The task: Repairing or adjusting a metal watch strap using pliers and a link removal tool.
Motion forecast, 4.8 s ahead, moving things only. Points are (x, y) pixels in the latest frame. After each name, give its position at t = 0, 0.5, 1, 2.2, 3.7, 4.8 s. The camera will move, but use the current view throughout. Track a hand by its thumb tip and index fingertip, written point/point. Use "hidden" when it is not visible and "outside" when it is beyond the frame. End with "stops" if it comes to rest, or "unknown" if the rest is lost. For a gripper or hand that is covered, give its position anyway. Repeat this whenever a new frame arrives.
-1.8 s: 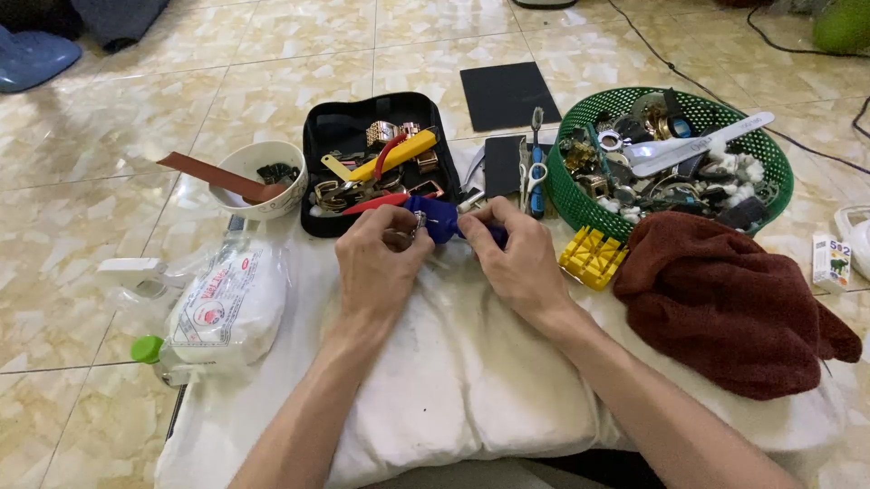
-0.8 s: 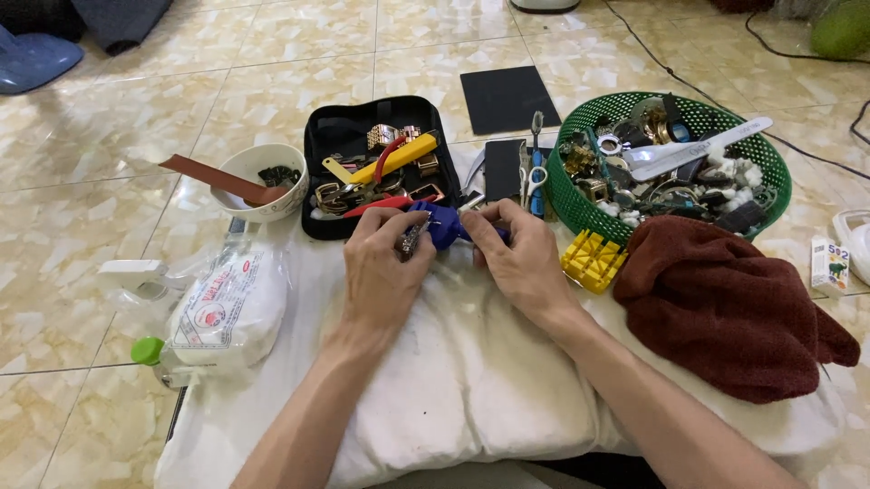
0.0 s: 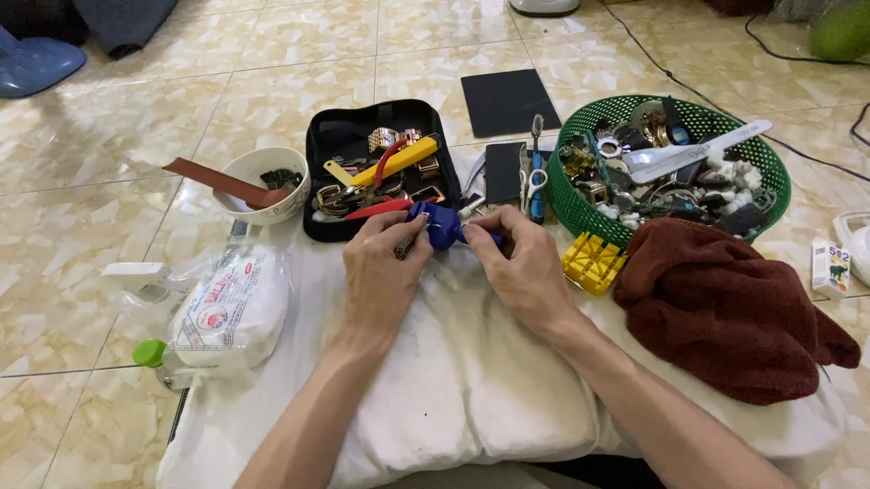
left hand: (426, 234)/(427, 214) (426, 235)/(427, 216) (429, 240)/(431, 222) (428, 239)/(430, 224) (423, 247)/(423, 226) (423, 238)/(420, 234)
right hand: (468, 232)/(467, 232) (467, 242)/(468, 234) (475, 243)/(473, 247) (464, 265)/(467, 240) stops

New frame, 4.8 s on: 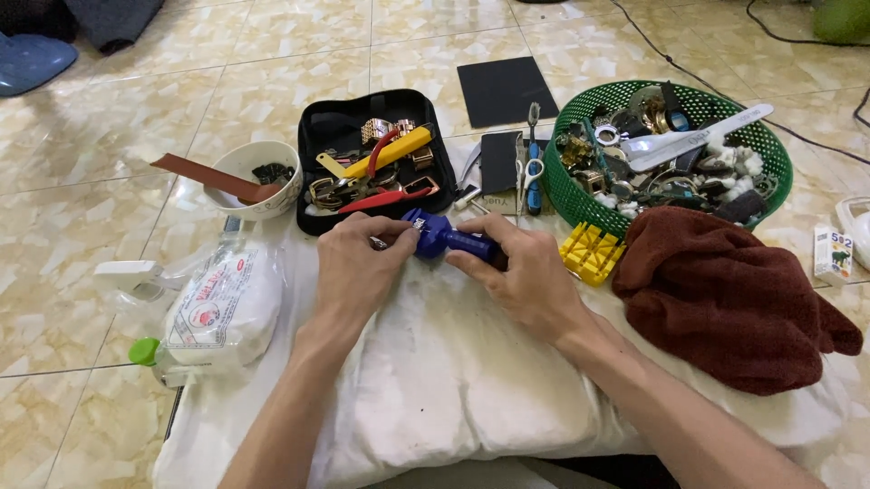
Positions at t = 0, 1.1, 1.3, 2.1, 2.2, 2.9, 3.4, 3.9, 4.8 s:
silver metal watch strap: (412, 228) (412, 216) (420, 214) (428, 206) (428, 206) (429, 210) (433, 206) (437, 206) (426, 212)
left hand: (414, 231)/(411, 228) (395, 201)/(424, 200) (409, 197)/(439, 193) (418, 220)/(417, 211) (416, 218)/(421, 207) (419, 230)/(417, 208) (417, 211)/(430, 195) (437, 216)/(431, 197) (404, 234)/(420, 213)

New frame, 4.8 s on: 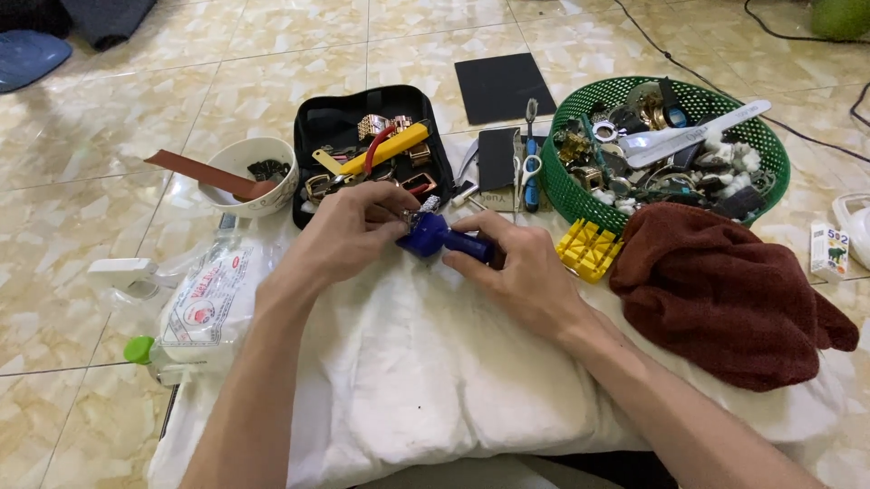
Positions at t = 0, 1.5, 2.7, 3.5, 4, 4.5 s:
left hand: (401, 231)/(417, 210) (400, 235)/(409, 218) (397, 239)/(415, 226) (397, 242)/(413, 228) (402, 248)/(415, 227) (415, 250)/(425, 221)
right hand: (449, 258)/(451, 232) (454, 265)/(451, 229) (450, 261)/(456, 243) (449, 262)/(461, 252) (449, 253)/(464, 237) (451, 252)/(464, 233)

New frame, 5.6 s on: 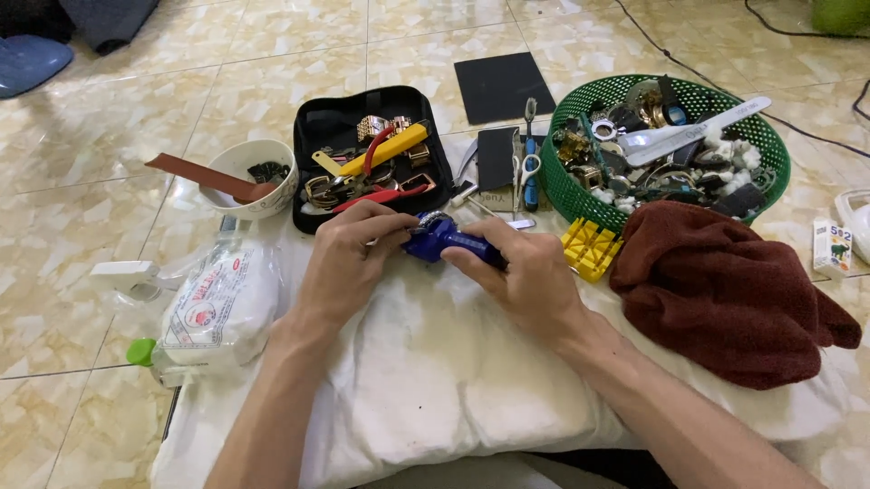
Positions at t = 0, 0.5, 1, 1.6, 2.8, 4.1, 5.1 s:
right hand: (449, 257)/(461, 232) (452, 252)/(462, 233) (451, 253)/(463, 232) (453, 247)/(463, 232) (455, 259)/(467, 241) (456, 253)/(476, 256) (447, 272)/(469, 253)

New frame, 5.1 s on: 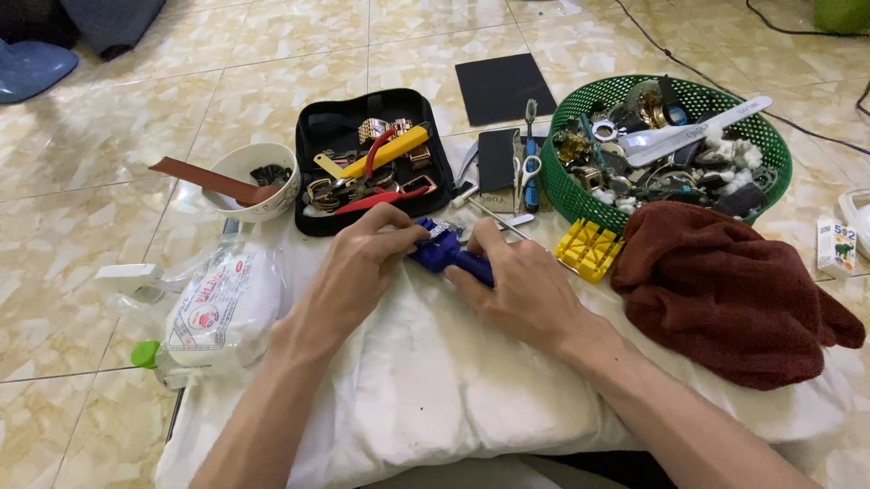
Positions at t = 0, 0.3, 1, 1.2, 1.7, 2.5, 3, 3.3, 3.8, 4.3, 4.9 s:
right hand: (449, 273)/(471, 254) (448, 272)/(472, 254) (459, 248)/(479, 266) (449, 254)/(471, 262) (451, 265)/(470, 259) (438, 273)/(462, 248) (441, 271)/(469, 249) (441, 268)/(471, 251) (445, 272)/(468, 252) (445, 274)/(468, 255) (446, 266)/(473, 259)

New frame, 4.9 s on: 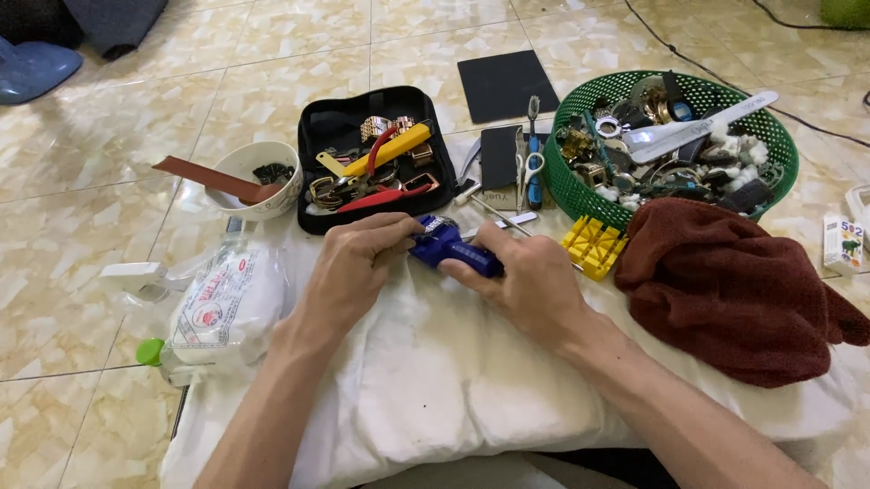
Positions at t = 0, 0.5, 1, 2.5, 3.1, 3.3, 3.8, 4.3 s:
right hand: (448, 264)/(475, 257) (454, 254)/(492, 270) (451, 254)/(482, 268) (450, 261)/(469, 249) stops

